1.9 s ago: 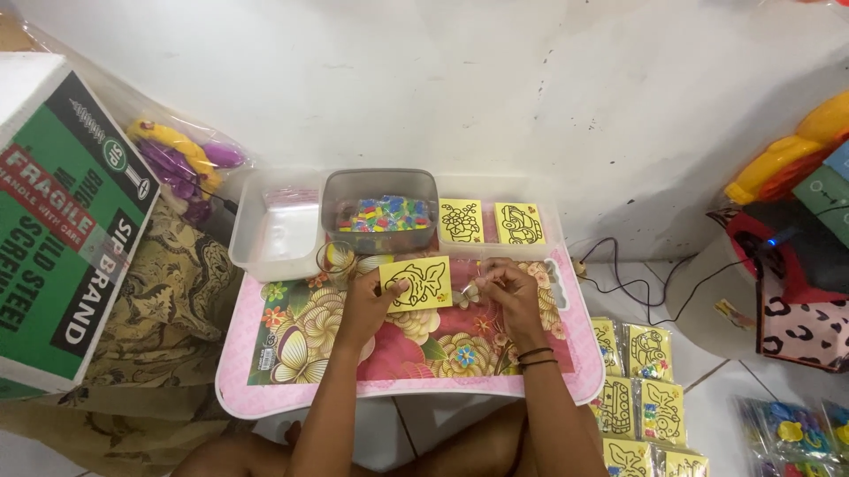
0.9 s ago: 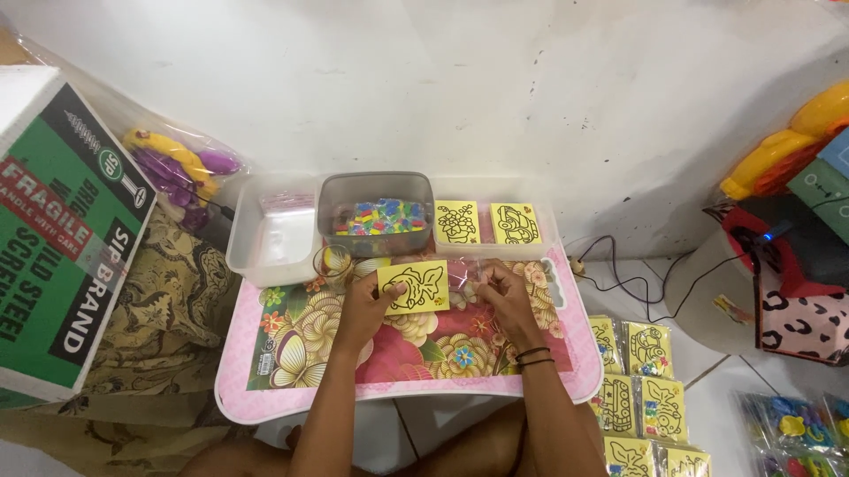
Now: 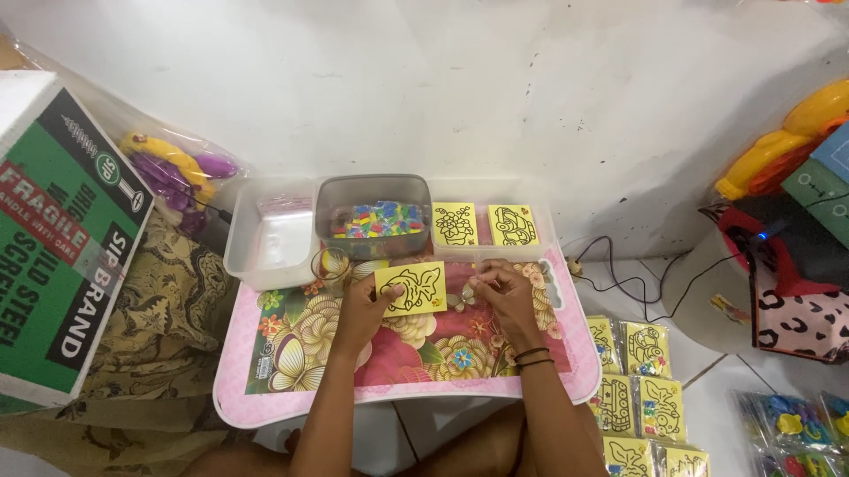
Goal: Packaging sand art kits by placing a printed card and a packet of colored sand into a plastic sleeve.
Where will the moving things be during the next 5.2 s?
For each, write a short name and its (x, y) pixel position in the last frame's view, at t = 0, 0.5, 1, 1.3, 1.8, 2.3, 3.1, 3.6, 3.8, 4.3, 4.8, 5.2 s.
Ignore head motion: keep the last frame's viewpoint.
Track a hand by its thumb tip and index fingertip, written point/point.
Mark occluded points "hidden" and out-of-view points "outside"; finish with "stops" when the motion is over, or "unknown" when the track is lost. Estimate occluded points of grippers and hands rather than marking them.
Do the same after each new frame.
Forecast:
left hand: (399, 289)/(400, 279) (399, 289)/(399, 279) (400, 289)/(401, 280) (402, 287)/(401, 287) (384, 286)/(393, 283) (393, 290)/(396, 276) (388, 291)/(393, 279) (392, 288)/(394, 285) (392, 287)/(392, 288) (391, 287)/(389, 293) (390, 287)/(391, 287) (391, 288)/(392, 285)
right hand: (469, 283)/(474, 283) (467, 283)/(476, 286) (471, 278)/(479, 286) (500, 259)/(497, 275) (368, 278)/(338, 262) (365, 264)/(343, 263) (352, 258)/(348, 255) (352, 257)/(349, 256) (354, 258)/(350, 259) (347, 259)/(346, 259) (338, 253)/(346, 251) (347, 250)/(355, 247)

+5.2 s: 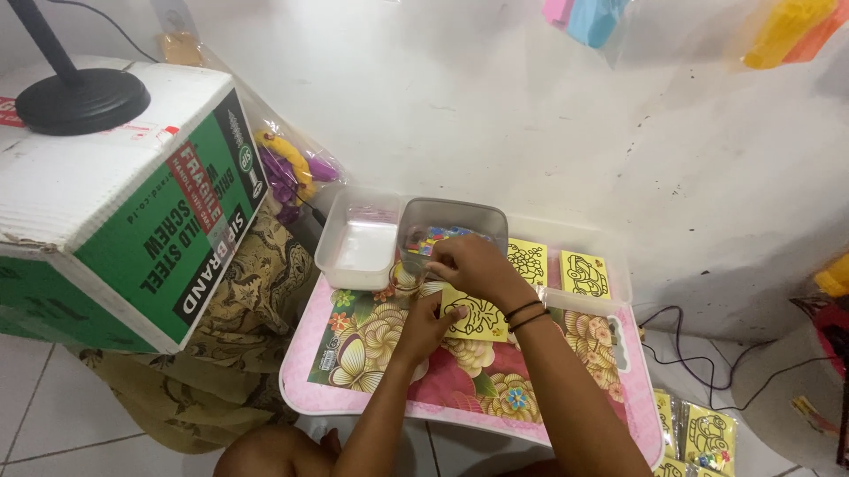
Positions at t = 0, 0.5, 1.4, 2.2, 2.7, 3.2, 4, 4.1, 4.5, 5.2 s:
small thin stick: (430, 269) (544, 293) (550, 312) (549, 310) (545, 314) (549, 319) hidden hidden hidden hidden
right hand: (433, 268)/(441, 267) (550, 288)/(555, 289) (550, 321)/(550, 317) (560, 317)/(560, 314) (545, 326)/(546, 323) (551, 329)/(547, 320) (576, 319)/(573, 315) (567, 322)/(565, 318) (568, 321)/(568, 317) (562, 320)/(579, 304)

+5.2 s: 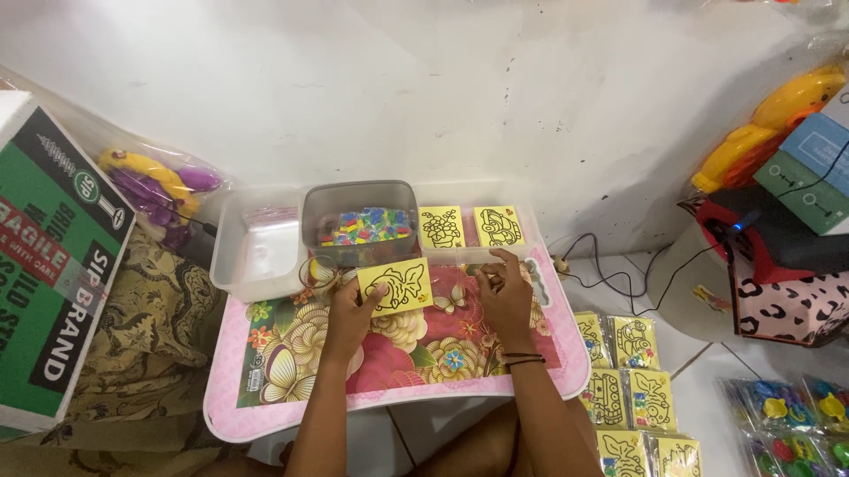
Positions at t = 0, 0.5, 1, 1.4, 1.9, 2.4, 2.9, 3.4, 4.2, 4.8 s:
small thin stick: hidden hidden hidden (487, 268) (474, 272) (463, 278) hidden hidden hidden hidden
left hand: (385, 284)/(386, 286) (386, 285)/(386, 289) (387, 285)/(387, 290) (386, 283)/(386, 286) (384, 285)/(384, 290) (389, 294)/(386, 291) (396, 311)/(390, 288) stops
right hand: (478, 272)/(489, 253) (483, 275)/(484, 270) (483, 272)/(495, 254) (498, 266)/(505, 258) (481, 270)/(486, 266) (465, 286)/(467, 280) (441, 301)/(445, 291) (432, 310)/(434, 298) (440, 301)/(434, 292) (434, 307)/(424, 296)

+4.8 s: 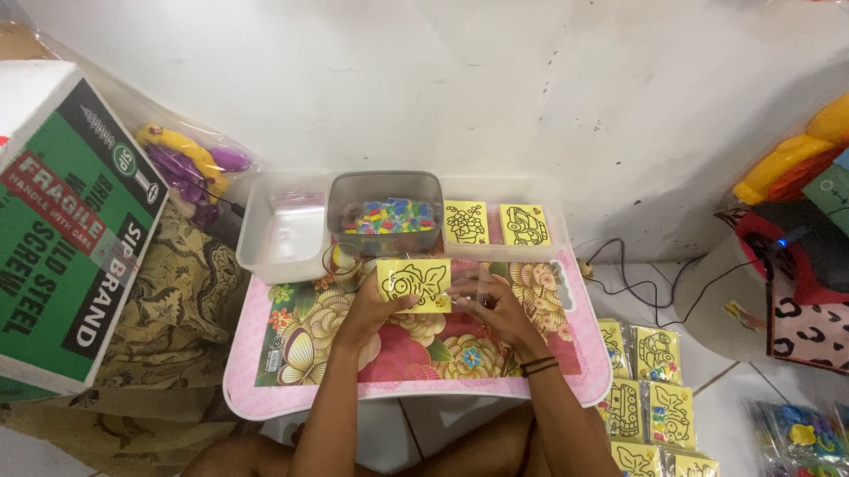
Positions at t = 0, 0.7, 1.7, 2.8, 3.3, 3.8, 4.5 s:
right hand: (456, 303)/(447, 291) (460, 302)/(441, 301) (480, 288)/(460, 292) (479, 280)/(445, 288) (469, 294)/(437, 297) (481, 282)/(453, 288) (520, 247)/(503, 245)

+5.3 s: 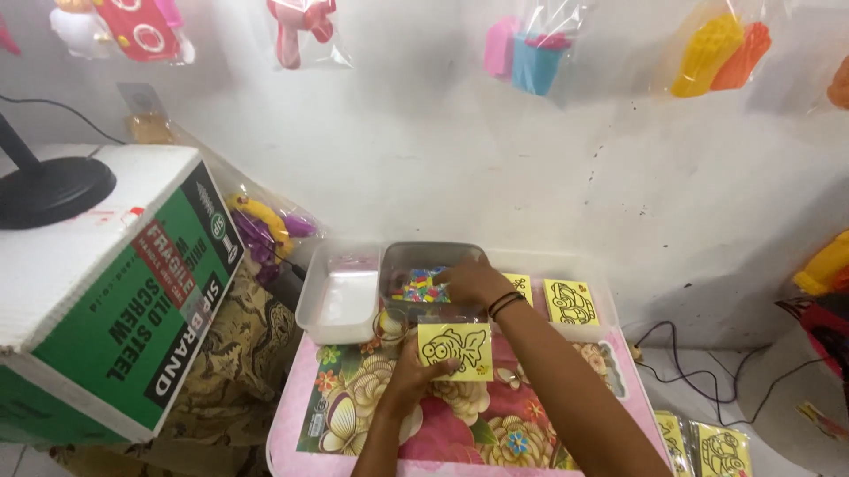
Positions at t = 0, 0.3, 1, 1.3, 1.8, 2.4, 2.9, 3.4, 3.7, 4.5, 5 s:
yellow fish card in clear plastic sleeve: (455, 351) (455, 352) (456, 353) (454, 352) (456, 351) (464, 360) (464, 360) (464, 360) (467, 362) (471, 365) (474, 370)
packet of colored sand: hidden (433, 276) (448, 261) (509, 261) (538, 347) (490, 355) (484, 357) (489, 361) (485, 360) (472, 363) (468, 358)
left hand: (456, 365)/(446, 340) (455, 366)/(446, 342) (456, 366)/(445, 344) (455, 366)/(446, 341) (457, 363)/(446, 345) (463, 374)/(453, 353) (462, 374)/(454, 351) (462, 372)/(455, 349) (463, 373)/(457, 352) (464, 375)/(459, 354) (465, 370)/(464, 356)
right hand: (456, 294)/(436, 285) (447, 292)/(437, 291) (456, 270)/(448, 262) (504, 272)/(510, 267) (539, 350)/(544, 331) (503, 356)/(515, 325) (490, 360)/(491, 343) (495, 365)/(497, 348) (488, 371)/(496, 356) (488, 372)/(493, 360) (492, 364)/(499, 361)

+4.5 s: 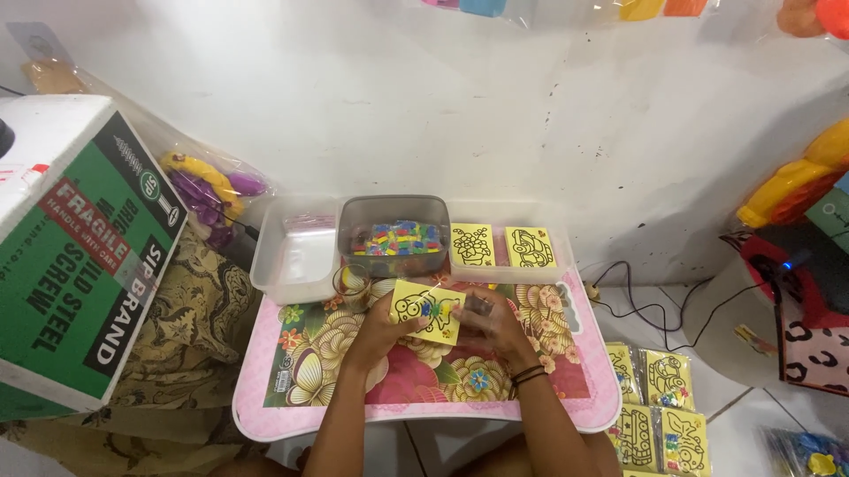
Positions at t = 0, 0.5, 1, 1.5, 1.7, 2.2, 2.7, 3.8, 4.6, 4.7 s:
right hand: (443, 317)/(447, 305) (449, 310)/(456, 307) (453, 311)/(452, 309) (441, 317)/(450, 312) (441, 316)/(451, 309) (444, 316)/(455, 313) (451, 312)/(455, 311) (492, 274)/(478, 280) (449, 313)/(449, 312) (449, 313)/(448, 313)

